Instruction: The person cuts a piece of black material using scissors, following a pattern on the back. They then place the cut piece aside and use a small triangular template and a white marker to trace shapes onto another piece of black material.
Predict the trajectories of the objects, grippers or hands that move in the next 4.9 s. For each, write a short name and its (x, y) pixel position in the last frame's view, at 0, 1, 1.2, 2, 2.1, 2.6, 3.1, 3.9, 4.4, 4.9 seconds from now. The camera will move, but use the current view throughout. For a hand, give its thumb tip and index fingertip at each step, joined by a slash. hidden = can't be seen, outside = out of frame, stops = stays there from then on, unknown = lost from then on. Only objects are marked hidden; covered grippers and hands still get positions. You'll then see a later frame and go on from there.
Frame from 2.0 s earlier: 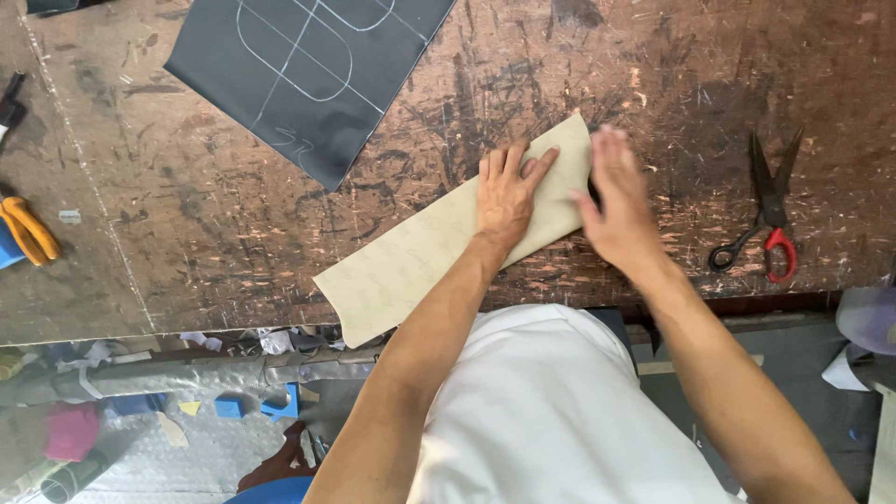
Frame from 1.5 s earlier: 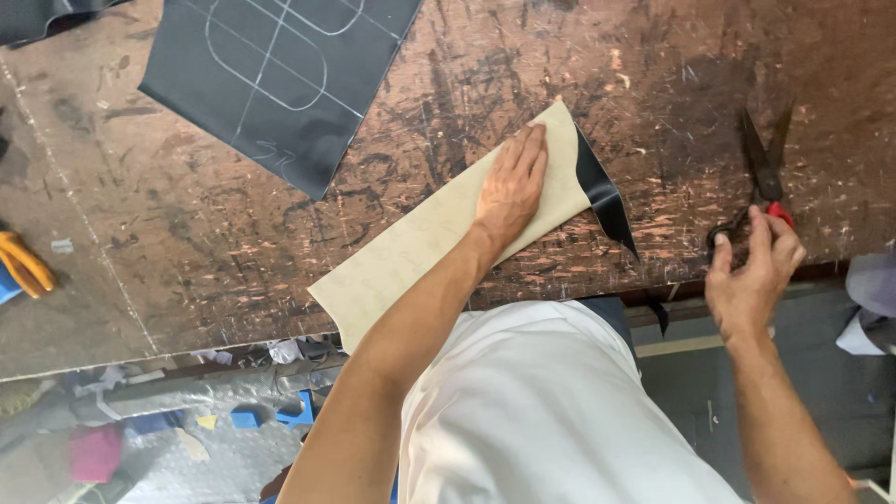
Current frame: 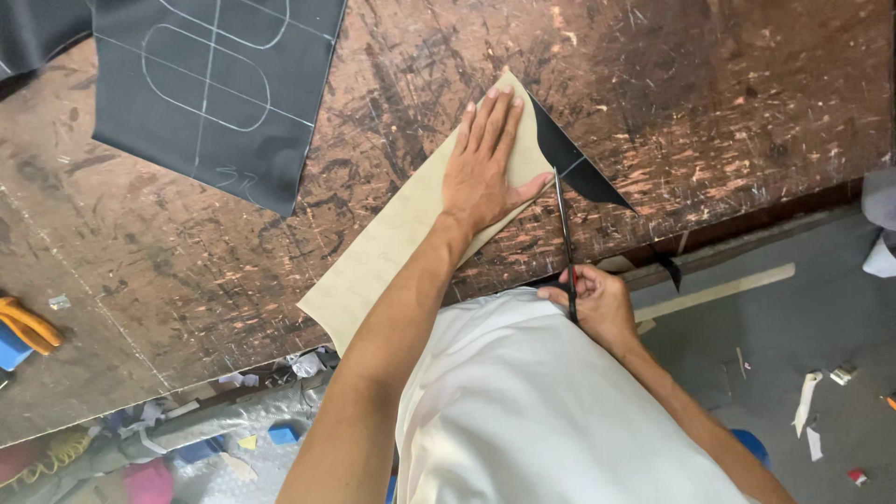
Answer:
red and black scissors: (568, 252) (573, 252) (572, 254) (613, 236) (613, 235) (606, 233) (599, 231) (580, 228) (562, 228) (546, 223)
right hand: (543, 295)/(561, 288) (553, 302)/(565, 292) (554, 302)/(564, 296) (617, 286)/(618, 267) (615, 285)/(617, 267) (606, 282)/(607, 262) (595, 277)/(597, 259) (574, 273)/(576, 257) (549, 273)/(552, 260) (528, 270)/(534, 258)

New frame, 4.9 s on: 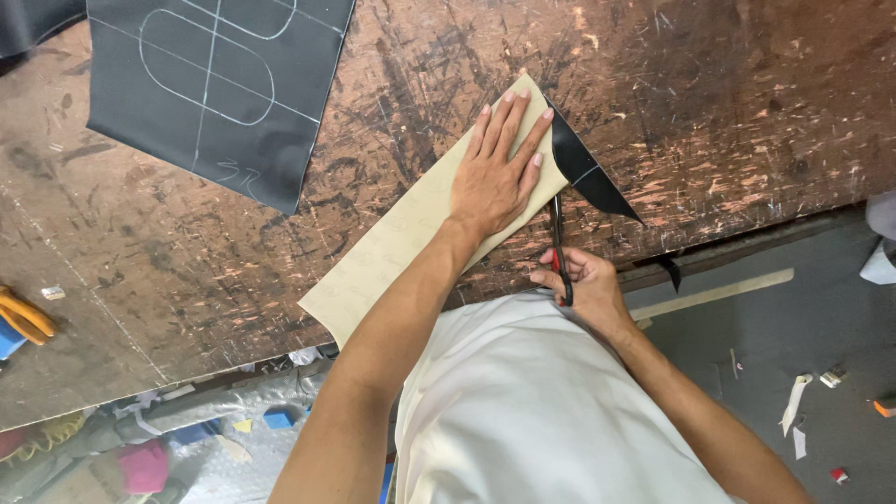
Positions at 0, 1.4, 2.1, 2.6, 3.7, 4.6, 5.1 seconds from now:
red and black scissors: (557, 232) (553, 212) (548, 190) (552, 165) (539, 146) (739, 307) (697, 184)
black panel with notched end and beige backing: (423, 227) (425, 227) (430, 231) (431, 228) (431, 232) (444, 223) (444, 223)
black panel with notched end and chalk ovals: (213, 48) (213, 48) (213, 48) (213, 48) (213, 48) (165, 22) (187, 137)
black offcut strip: (592, 172) (592, 172) (592, 172) (592, 172) (592, 172) (687, 282) hidden
left hand: (539, 158)/(550, 108) (539, 157)/(539, 105) (540, 157)/(535, 103) (540, 158)/(531, 101) (540, 158)/(530, 102) (413, 97)/(383, 49) (316, 265)/(289, 237)
right hand: (535, 277)/(541, 264) (533, 261)/(544, 250) (556, 247)/(568, 234) (567, 238)/(576, 225) (587, 221)/(599, 204) (698, 300)/(711, 308) (711, 179)/(750, 130)

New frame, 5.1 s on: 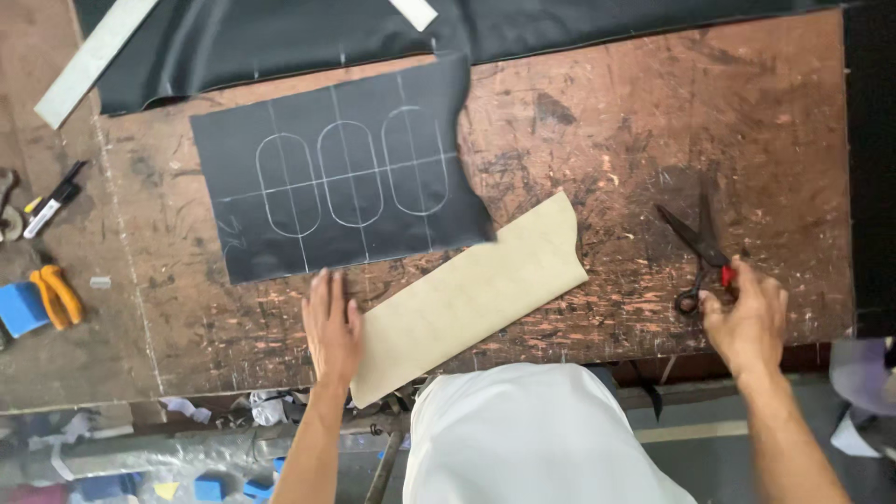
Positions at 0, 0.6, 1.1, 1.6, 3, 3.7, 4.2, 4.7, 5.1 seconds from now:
red and black scissors: (707, 252) (486, 418) (486, 418) (486, 418) (486, 418) (752, 252) (825, 237) (726, 203) (726, 203)
black panel with notched end and beige backing: (469, 298) (464, 308) (483, 295) (350, 136) (506, 199) (543, 204) stops
black panel with notched end and chalk ovals: (343, 175) (243, 236) (243, 236) (243, 236) (243, 236) (340, 181) (415, 262) stops
left hand: (355, 305)/(340, 276) (382, 363)/(321, 346) (392, 363)/(348, 338) (151, 248)/(133, 238) (410, 367)/(418, 346) (321, 237)/(284, 217) unknown
right hand: (697, 300)/(727, 268) (576, 279)/(582, 247) (575, 253)/(565, 185) (549, 99)/(563, 40) (650, 139)/(650, 126) (702, 281)/(729, 255) (785, 254)/(812, 231) (829, 440)/(840, 429) outside

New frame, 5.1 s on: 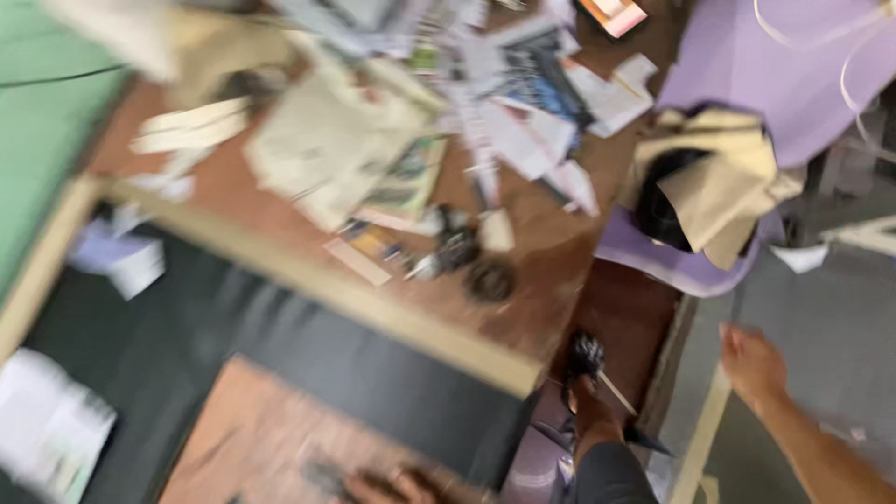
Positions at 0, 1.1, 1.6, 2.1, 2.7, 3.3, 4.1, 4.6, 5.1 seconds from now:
red and black scissors: (329, 480) (329, 480) (329, 480) (329, 480) outside outside (480, 320) (499, 345) (499, 345)
black panel with rounded end and chalk ovals: (721, 196) (741, 177) (606, 258) outside outside outside (283, 495) outside outside
right hand: (712, 322)/(714, 329) (728, 180)/(750, 167) unknown

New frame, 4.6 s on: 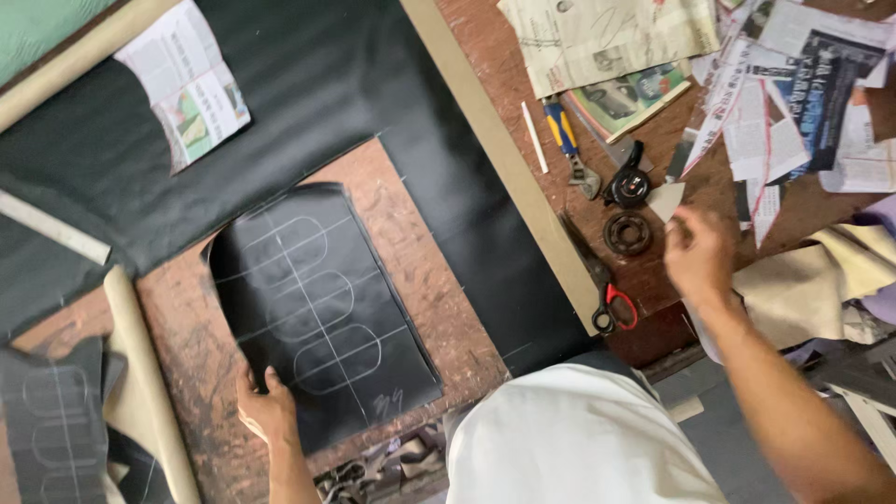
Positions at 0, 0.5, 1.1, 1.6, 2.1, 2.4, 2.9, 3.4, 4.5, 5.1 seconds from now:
black panel with rounded end and chalk ovals: (319, 311) (328, 314) (328, 310) (326, 310) (307, 320) (310, 334) (323, 326) (322, 315) stops
black panel with rounded end and chalk ovals: hidden hidden hidden hidden (218, 325) (204, 381) (150, 401) stops
small triangular paper template: (665, 200) (668, 206) (518, 240) (474, 281) (474, 280) (474, 280) (474, 280) (474, 280) (361, 316) (361, 319)
white marker: (533, 137) (533, 137) (533, 137) (533, 137) (533, 137) (533, 137) (533, 137) (516, 148) (416, 306) (413, 287)
left hand: (270, 368)/(247, 362) (309, 397)/(299, 401) (295, 392)/(292, 400) (272, 353)/(283, 356) (267, 360)/(274, 391) (169, 405)/(167, 405) (341, 363)/(292, 334) (374, 333)/(317, 292) (362, 332)/(336, 303) (373, 322)/(374, 304)
right hand: (669, 226)/(675, 209) (659, 225)/(675, 178) (532, 235)/(527, 224) (486, 279)/(482, 261) (351, 360)/(341, 315) (361, 373)/(354, 328) (507, 178)/(506, 164) (500, 175)/(493, 160) (379, 325)/(385, 320) (376, 306)/(376, 299)

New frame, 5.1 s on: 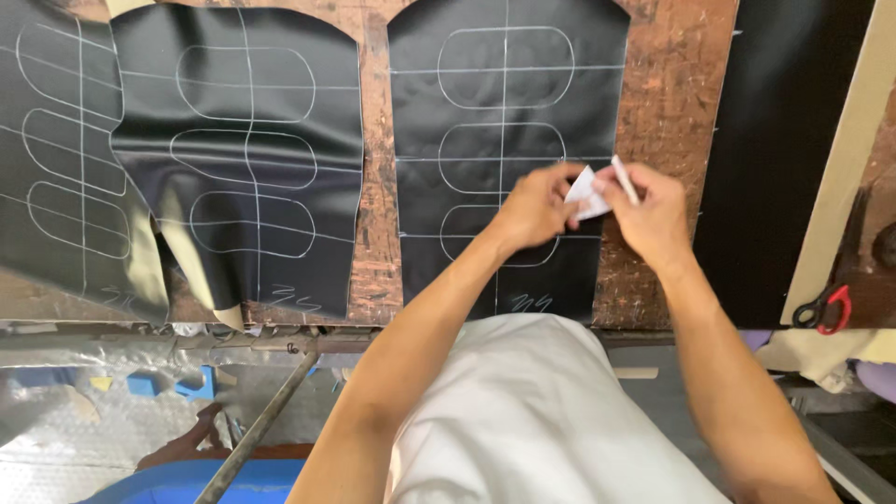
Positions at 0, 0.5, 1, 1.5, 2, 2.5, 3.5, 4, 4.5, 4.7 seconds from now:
black panel with rounded end and chalk ovals: (501, 158) (501, 158) (501, 158) (501, 158) (520, 134) (575, 120) (558, 121) stops
small triangular paper template: (588, 195) (595, 158) (598, 160) (602, 167) (602, 167) (602, 167) (600, 229) (623, 243) stops
white marker: (624, 181) (633, 151) (639, 158) (664, 104) (671, 27) (687, 237) (645, 238) stops
left hand: (578, 201)/(583, 179) (555, 205)/(570, 170) (565, 204)/(577, 164) (528, 213)/(501, 164) (505, 254)/(493, 167) (471, 145)/(473, 95) (563, 244)/(585, 215) (583, 249)/(604, 224) (585, 238)/(606, 227) (592, 238)/(611, 223)
right hand: (599, 186)/(601, 176) (611, 141)/(617, 147) (614, 153)/(622, 158) (629, 94)/(649, 80) (664, 33)/(683, 0) (666, 229)/(683, 228) (625, 240)/(641, 237) stops

